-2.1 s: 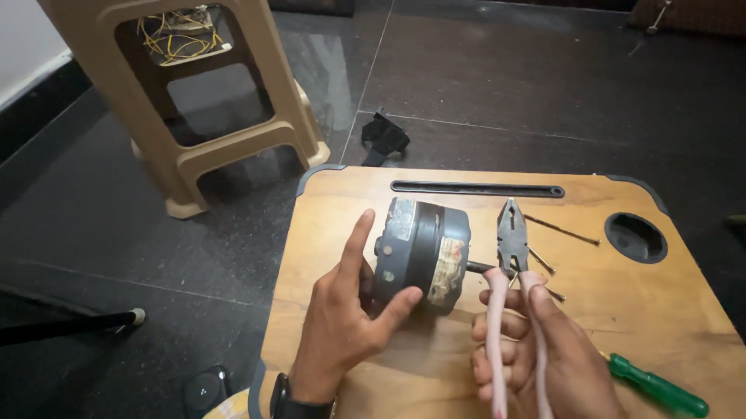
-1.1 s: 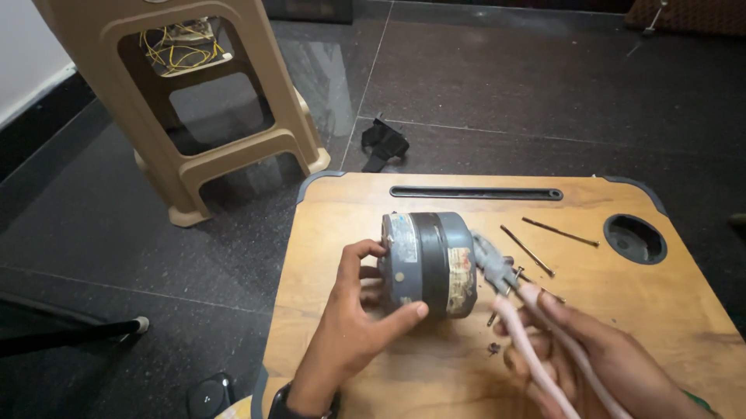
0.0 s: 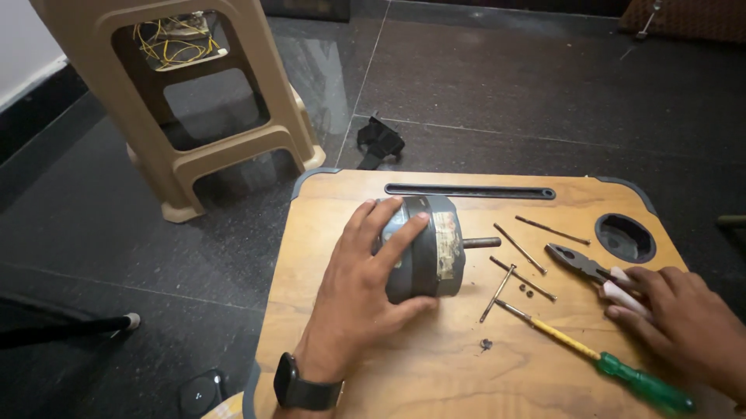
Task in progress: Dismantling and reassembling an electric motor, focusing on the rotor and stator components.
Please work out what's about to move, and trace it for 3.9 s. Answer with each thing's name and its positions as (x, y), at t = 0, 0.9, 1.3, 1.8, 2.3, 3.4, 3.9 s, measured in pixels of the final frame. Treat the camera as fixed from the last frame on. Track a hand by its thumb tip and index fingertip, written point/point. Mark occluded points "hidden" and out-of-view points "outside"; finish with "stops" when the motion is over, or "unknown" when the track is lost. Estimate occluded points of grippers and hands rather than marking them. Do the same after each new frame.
long thin metal bolt: (498, 293) (502, 270) (503, 259) (541, 234) (502, 240) (475, 262) (468, 263)
left hand: (433, 312)/(422, 218) (434, 306)/(421, 221) (444, 287)/(410, 215) (455, 284)/(419, 210) (456, 287)/(418, 211) (437, 300)/(405, 214) (439, 300)/(403, 216)
right hand: (612, 314)/(636, 275) (514, 290)/(513, 278) (518, 267)/(514, 259) (516, 259)/(508, 254) (502, 259)/(492, 258) (503, 253)/(492, 265) (500, 257)/(498, 261)

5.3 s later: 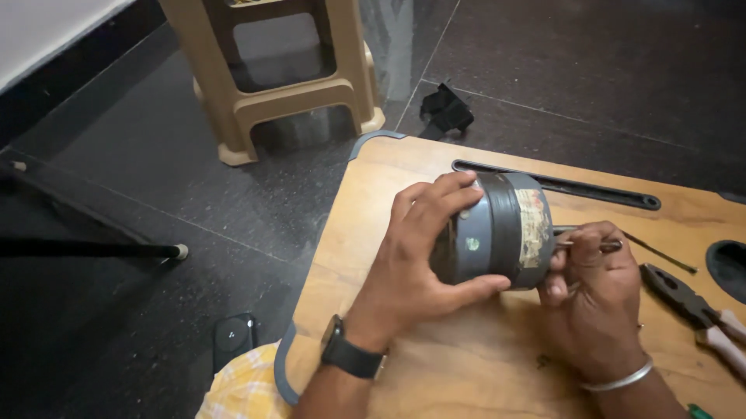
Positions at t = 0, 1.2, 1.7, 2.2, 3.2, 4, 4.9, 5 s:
grey cylindrical electric motor: (499, 230) (501, 227) (499, 225) (493, 222) stops
long thin metal bolt: (567, 243) (576, 237) (581, 235) (578, 229) stops
left hand: (500, 289)/(475, 197) (499, 287)/(468, 176) (493, 287)/(463, 173) (490, 287)/(458, 172) stops
right hand: (593, 236)/(581, 238) (593, 234)/(589, 236) (628, 224)/(591, 229) (633, 214)/(585, 225) (603, 217)/(617, 212) (604, 217)/(611, 212) (607, 221)/(622, 226) (607, 220)/(623, 225)

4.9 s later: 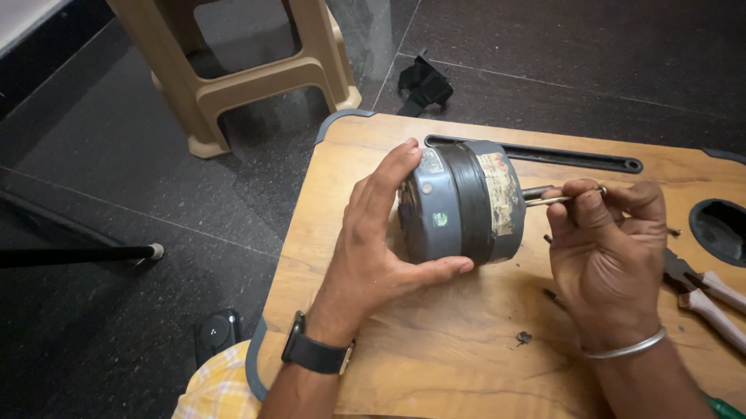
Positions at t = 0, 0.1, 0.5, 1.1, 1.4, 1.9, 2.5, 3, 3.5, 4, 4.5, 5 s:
grey cylindrical electric motor: (462, 203) (462, 203) (465, 202) (469, 206) (470, 205) (469, 204) (473, 191) (471, 185) (465, 191) (462, 190) (471, 190) (474, 191)
pink-handled pliers: (701, 294) (701, 294) (701, 294) (701, 294) (701, 294) (701, 294) (701, 294) (675, 291) (650, 289) (626, 286) (610, 284) (604, 293)
long thin metal bolt: (559, 199) (560, 199) (563, 197) hidden hidden hidden hidden hidden outside stops
left hand: (469, 273)/(418, 152) (468, 272)/(417, 151) (471, 270)/(420, 150) (464, 276)/(455, 146) (468, 271)/(455, 149) (452, 255)/(465, 142) (448, 251)/(466, 133) (456, 249)/(470, 130) (456, 248)/(468, 132) (463, 239)/(449, 140) (475, 246)/(451, 137) (477, 239)/(449, 136)
right hand: (592, 194)/(608, 198) (593, 192)/(610, 196) (598, 190)/(612, 197) (529, 255)/(551, 158) (509, 285)/(463, 135) (497, 258)/(461, 134) (500, 246)/(466, 137) (582, 269)/(602, 236) unknown

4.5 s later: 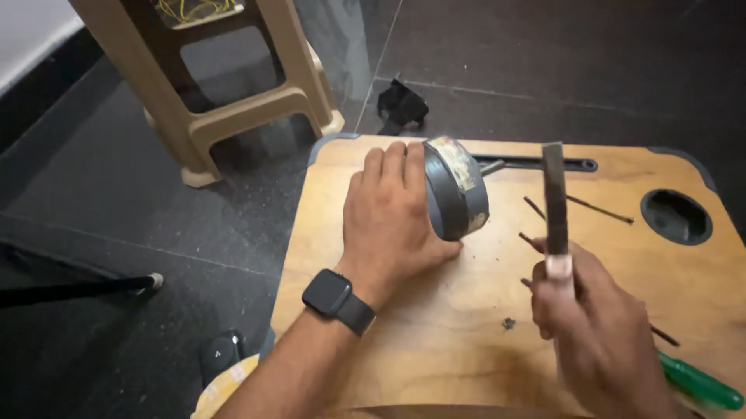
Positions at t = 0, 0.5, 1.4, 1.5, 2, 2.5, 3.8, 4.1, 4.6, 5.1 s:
grey cylindrical electric motor: (441, 193) (443, 194) (438, 208) stops
pink-handled pliers: (559, 263) (553, 270) (677, 234) stops
left hand: (449, 244)/(417, 148) (450, 237)/(416, 147) (425, 264)/(443, 151) (424, 262)/(441, 149) (421, 260)/(441, 148) (422, 261)/(441, 150) (425, 257)/(441, 148) stops
right hand: (545, 284)/(535, 276) (554, 294)/(537, 268) (554, 286)/(582, 191) (495, 287)/(521, 146) (457, 270)/(473, 147) (454, 272)/(471, 150) (450, 266)/(467, 147) (449, 267)/(468, 149) (450, 270)/(464, 150) (447, 273)/(459, 151)

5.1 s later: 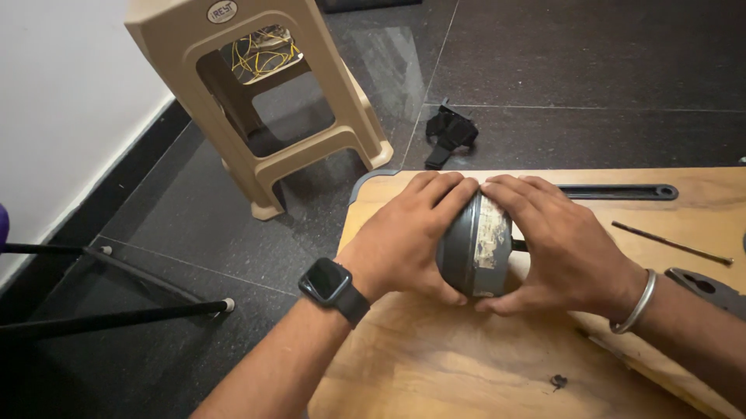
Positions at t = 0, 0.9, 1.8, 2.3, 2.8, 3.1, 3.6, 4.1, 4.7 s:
long thin metal bolt: (671, 242) (671, 242) (653, 237) (564, 264) (569, 256) (579, 253) (541, 246) (526, 246) (524, 238)
left hand: (459, 298)/(472, 182) (462, 295)/(479, 185) (455, 297)/(482, 184) (462, 298)/(487, 185) (461, 298)/(487, 184) (459, 296)/(485, 181) (463, 295)/(485, 182) (464, 294)/(482, 184) (469, 296)/(481, 177)
right hand: (481, 313)/(487, 183) (487, 306)/(487, 184) (683, 255)/(692, 235) (620, 282)/(629, 265) (614, 273)/(621, 255) (632, 262)/(635, 252) (566, 248)/(571, 247) (548, 256)/(548, 247) (722, 158)/(670, 164)

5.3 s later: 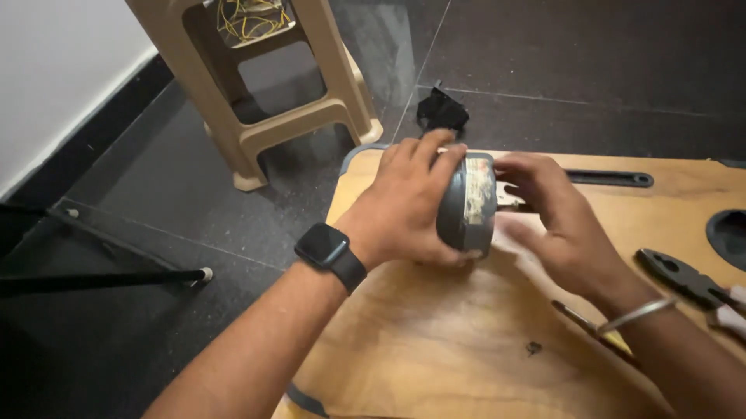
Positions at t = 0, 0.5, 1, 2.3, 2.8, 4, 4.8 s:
grey cylindrical electric motor: (452, 204) (452, 209) (447, 209) (452, 207) (450, 218) (457, 212) (464, 215)
long thin metal bolt: (509, 206) (510, 216) (508, 219) (513, 217) (514, 236) (524, 217) (528, 218)
left hand: (457, 259)/(459, 141) (418, 269)/(418, 152) (415, 263)/(426, 149) (415, 259)/(423, 153) (403, 266)/(415, 160) (421, 272)/(427, 154) (432, 271)/(419, 156)
right hand: (510, 218)/(504, 161) (480, 280)/(476, 151) (475, 277)/(475, 151) (486, 273)/(484, 153) (483, 284)/(481, 160) (493, 276)/(487, 156) (501, 272)/(487, 155)

